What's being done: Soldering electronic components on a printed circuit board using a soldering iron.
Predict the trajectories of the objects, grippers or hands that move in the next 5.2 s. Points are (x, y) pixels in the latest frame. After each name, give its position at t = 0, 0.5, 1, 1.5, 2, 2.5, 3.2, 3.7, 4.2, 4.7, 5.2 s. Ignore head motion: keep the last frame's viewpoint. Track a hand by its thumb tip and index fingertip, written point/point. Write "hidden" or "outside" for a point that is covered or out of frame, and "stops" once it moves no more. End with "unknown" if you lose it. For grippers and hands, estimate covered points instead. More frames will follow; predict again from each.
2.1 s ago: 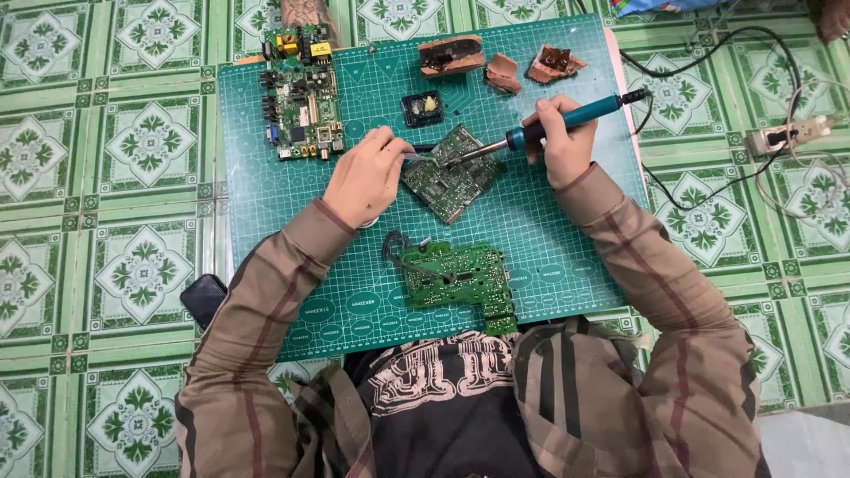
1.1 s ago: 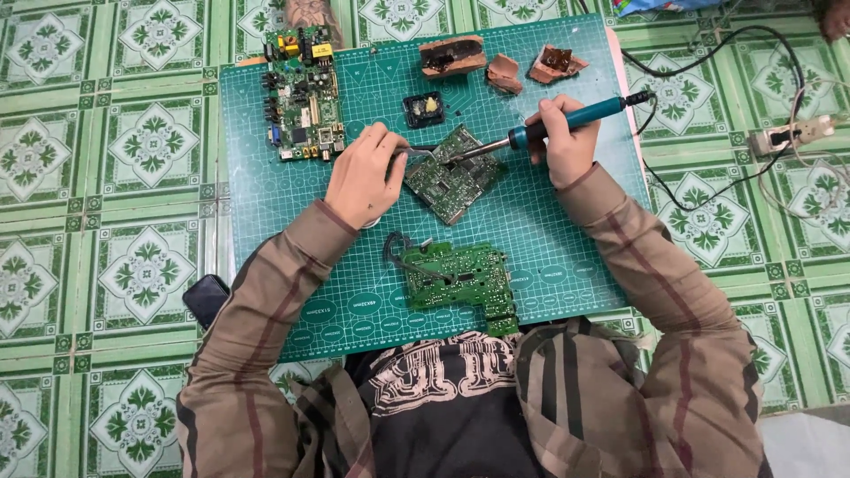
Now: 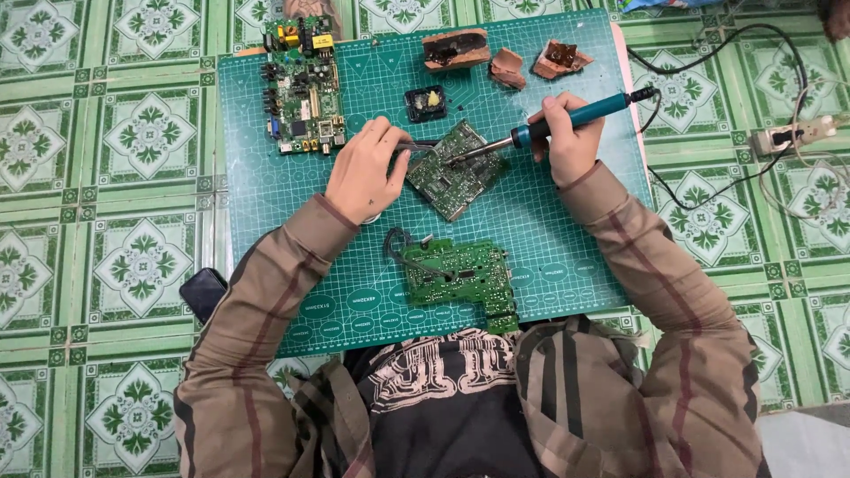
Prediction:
teal soldering iron: (549, 126) (547, 127) (548, 128) (548, 129) (548, 130) (548, 131) (547, 131) (547, 131) (567, 124) stops
right hand: (550, 96)/(532, 123) (551, 97)/(535, 124) (551, 97)/(535, 124) (548, 103)/(545, 126) (548, 105)/(545, 127) (547, 105)/(545, 126) (547, 105)/(543, 125) (547, 106)/(543, 126) (569, 95)/(560, 118) stops

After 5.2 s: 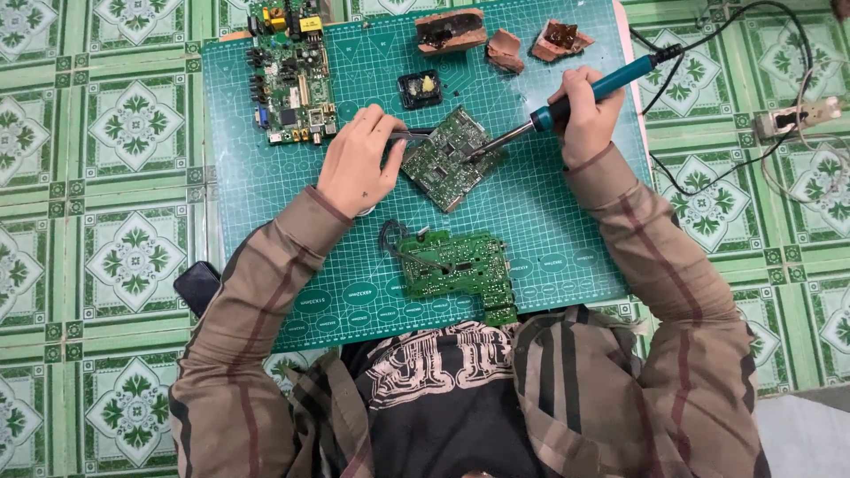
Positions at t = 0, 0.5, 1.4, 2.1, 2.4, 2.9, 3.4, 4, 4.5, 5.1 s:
teal soldering iron: (570, 105) (571, 105) (590, 92) (586, 94) stops
right hand: (572, 74)/(564, 99) (573, 74)/(562, 100) (600, 62)/(589, 82) (596, 63)/(582, 90) (596, 64)/(583, 88) (596, 62)/(585, 84) (596, 62)/(585, 85) (589, 66)/(576, 91) stops

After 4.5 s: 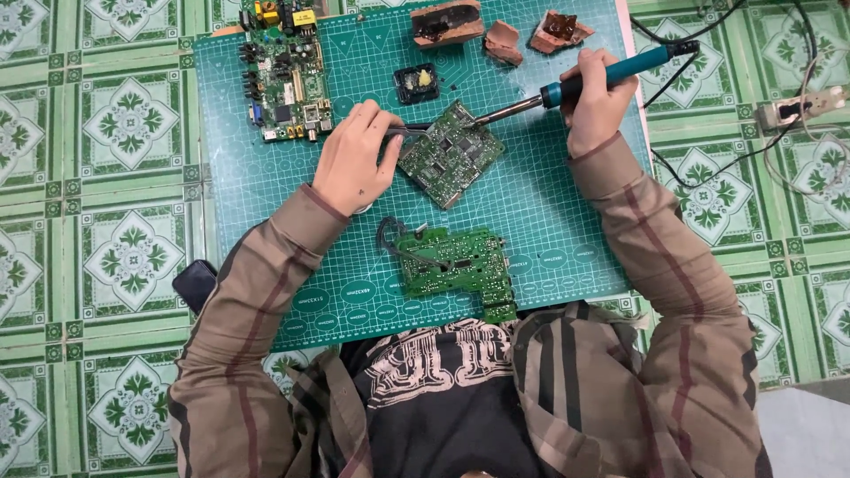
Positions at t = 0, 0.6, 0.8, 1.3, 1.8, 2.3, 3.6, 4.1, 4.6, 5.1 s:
right hand: (591, 52)/(577, 78) (591, 53)/(576, 75) (590, 54)/(575, 78) (585, 55)/(572, 79) (583, 56)/(571, 77) (585, 56)/(572, 80) (577, 59)/(565, 84) (579, 56)/(566, 84) (599, 49)/(587, 74) (596, 49)/(585, 60)

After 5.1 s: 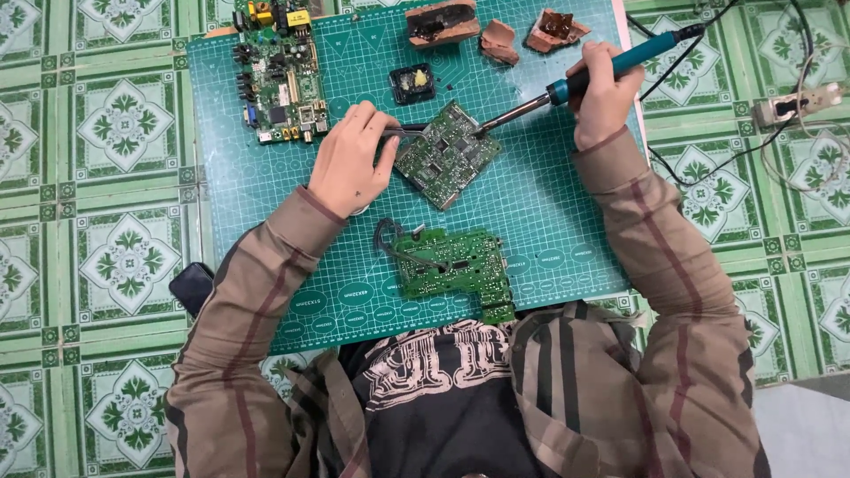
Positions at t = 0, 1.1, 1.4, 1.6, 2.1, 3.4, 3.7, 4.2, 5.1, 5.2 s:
right hand: (597, 46)/(586, 57) (599, 48)/(587, 65) (605, 45)/(591, 61) (603, 46)/(588, 71) (603, 47)/(588, 71) (606, 46)/(593, 65) (604, 45)/(591, 70) stops

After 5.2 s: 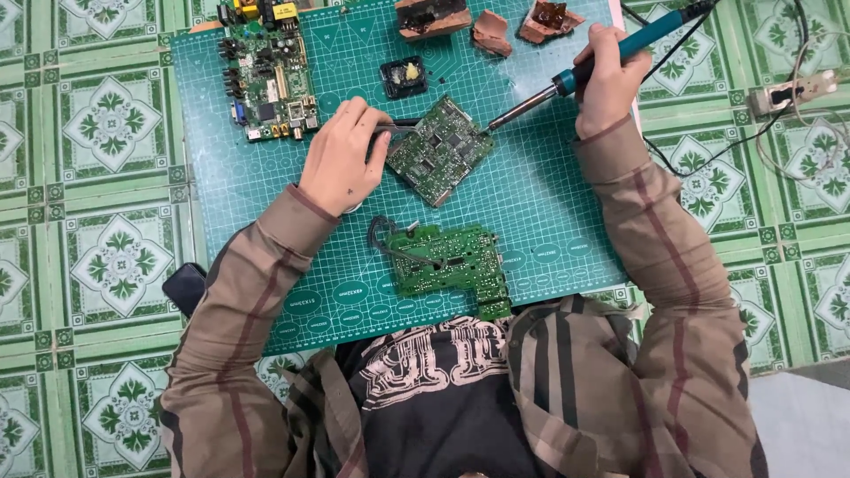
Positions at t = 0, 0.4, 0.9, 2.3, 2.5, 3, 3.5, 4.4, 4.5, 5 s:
teal soldering iron: (592, 68) (591, 69) (591, 69) (583, 51) (584, 54) (584, 55) (578, 58) stops
right hand: (602, 29)/(588, 61) (601, 31)/(588, 57) (600, 29)/(586, 58) (605, 11)/(580, 42) (606, 16)/(585, 43) (590, 20)/(579, 50) (585, 24)/(581, 54) (585, 27)/(580, 54) (586, 25)/(579, 51) (580, 28)/(576, 53)

